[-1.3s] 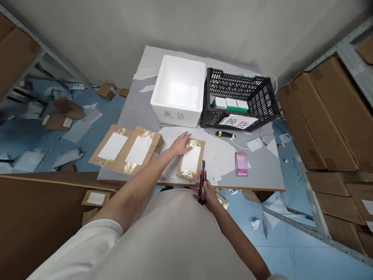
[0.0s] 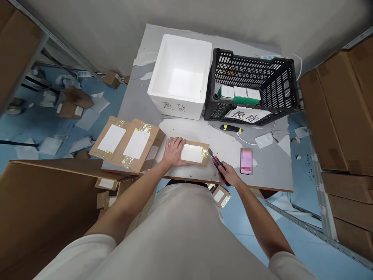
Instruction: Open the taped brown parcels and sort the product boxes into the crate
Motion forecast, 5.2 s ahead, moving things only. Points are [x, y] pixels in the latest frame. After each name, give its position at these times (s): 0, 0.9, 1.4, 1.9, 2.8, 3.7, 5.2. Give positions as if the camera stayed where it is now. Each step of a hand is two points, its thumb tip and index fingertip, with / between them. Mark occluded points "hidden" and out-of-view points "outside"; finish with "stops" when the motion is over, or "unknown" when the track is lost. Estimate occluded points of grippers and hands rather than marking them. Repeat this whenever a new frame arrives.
taped brown parcel with white label: [189, 152] [187, 154] [185, 154] [181, 153] [185, 161] [188, 156] [182, 145]
red and black utility knife: [219, 167] [206, 190] [199, 172] [171, 192] stops
green and white product box: hidden hidden hidden hidden [185, 157] [183, 154] [195, 145]
left hand: [188, 164]/[187, 142] [189, 164]/[187, 142] [183, 166]/[189, 160] [183, 170]/[188, 160] [173, 158]/[177, 149] [179, 166]/[171, 141] [178, 155]/[177, 153]
right hand: [218, 167]/[219, 171] [222, 182]/[223, 185] [211, 167]/[218, 160] [191, 150]/[192, 141] [193, 174]/[190, 170] [182, 158]/[178, 153] [197, 156]/[194, 141]

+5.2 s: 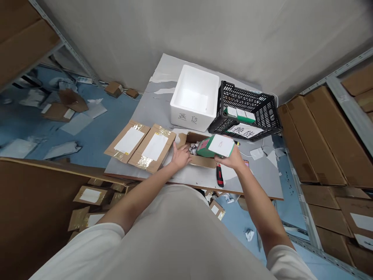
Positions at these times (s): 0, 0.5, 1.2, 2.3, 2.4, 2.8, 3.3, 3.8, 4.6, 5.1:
taped brown parcel with white label: [198, 149] [201, 133] stops
green and white product box: [216, 147] [215, 166] [203, 165] [204, 169] [204, 168] [204, 169] [202, 169] [209, 168] [213, 168] [217, 169]
pink bottle with silver lid: hidden hidden hidden [204, 167] [204, 167] [203, 166] [211, 167] [221, 156] [223, 157] [219, 146]
left hand: [192, 159]/[190, 157] [196, 166]/[200, 152] [201, 177]/[204, 161] [203, 178]/[207, 161] [204, 177]/[207, 161] [202, 175]/[207, 162] [201, 176]/[204, 162] [204, 180]/[203, 156] [223, 174]/[215, 152] [202, 154]/[214, 157]
right hand: [217, 156]/[215, 143] [213, 171]/[216, 162] [207, 169]/[204, 161] [215, 174]/[211, 171] [212, 172]/[210, 171] [201, 170]/[207, 163] [214, 172]/[216, 157] [245, 163]/[241, 153] [233, 133]/[226, 129] [242, 126]/[234, 123]

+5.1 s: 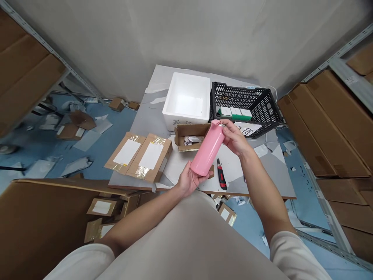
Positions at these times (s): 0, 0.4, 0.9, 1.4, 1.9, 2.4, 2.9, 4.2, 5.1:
green and white product box: [209, 173] [209, 173] [209, 173] [209, 173] [200, 172] [198, 172] [200, 172] [198, 173] [209, 163]
pink bottle with silver lid: [208, 149] [208, 149] [208, 150] [211, 153] [213, 166] [199, 172] [200, 172] hidden hidden
left hand: [192, 159]/[206, 161] [197, 166]/[201, 161] [196, 168]/[198, 157] [189, 161]/[205, 167] [205, 184]/[203, 161] [200, 181]/[198, 161] [201, 181]/[195, 164] [196, 179]/[195, 166] [194, 168]/[194, 151]
right hand: [226, 127]/[220, 124] [226, 133]/[221, 126] [227, 134]/[225, 129] [228, 137]/[231, 132] [223, 172]/[229, 166] [200, 178]/[199, 174] [208, 176]/[212, 166] [201, 176]/[197, 169] [214, 171]/[209, 157]

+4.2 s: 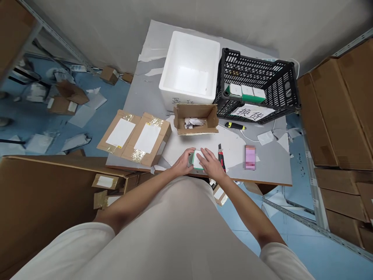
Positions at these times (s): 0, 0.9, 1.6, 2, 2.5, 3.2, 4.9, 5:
taped brown parcel with white label: [196, 120] [196, 120] [195, 121] [195, 118] [195, 121] [245, 183] [255, 221] [253, 213]
green and white product box: [198, 159] [211, 150] [269, 97] stops
left hand: [195, 166]/[195, 153] [194, 155]/[195, 137] [187, 135]/[192, 132] [187, 140]/[180, 126] [186, 138]/[182, 129] [219, 180]/[224, 163] [236, 203]/[232, 192] [237, 189]/[231, 179]
right hand: [201, 163]/[197, 155] [215, 159]/[211, 144] [270, 92]/[275, 89] [272, 93]/[278, 91] [208, 134]/[210, 126] [231, 207]/[249, 211] [254, 230]/[252, 226] [251, 222]/[252, 218]

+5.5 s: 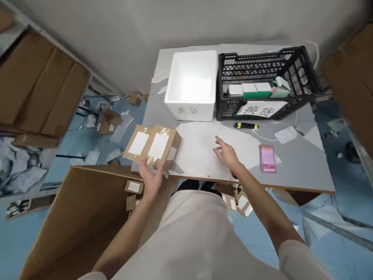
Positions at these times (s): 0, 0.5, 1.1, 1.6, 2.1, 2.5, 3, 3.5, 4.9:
taped brown parcel with white label: [161, 147] [165, 149] [204, 151] [204, 148] [203, 149] [203, 149] stops
left hand: [164, 164]/[150, 158] [138, 163]/[148, 159] [179, 150]/[180, 142] [181, 157]/[183, 154] [181, 149]/[184, 149] [184, 165]/[186, 157] [181, 147]/[182, 153] [184, 164]/[186, 157] [180, 148]/[181, 153]
right hand: [214, 150]/[215, 138] [174, 128]/[174, 131] [224, 162]/[223, 159] [219, 160]/[219, 155] unknown

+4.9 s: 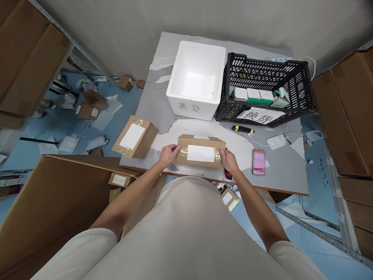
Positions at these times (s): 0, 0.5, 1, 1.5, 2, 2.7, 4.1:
red and black utility knife: [227, 169] [228, 162] [210, 153] [180, 139] [210, 141] [239, 155] [223, 145]
left hand: [180, 147]/[179, 152] [185, 148]/[179, 142] [192, 160]/[196, 155] [192, 159]/[195, 154] [192, 159]/[195, 154] [198, 160]/[197, 135] [189, 157]/[190, 147]

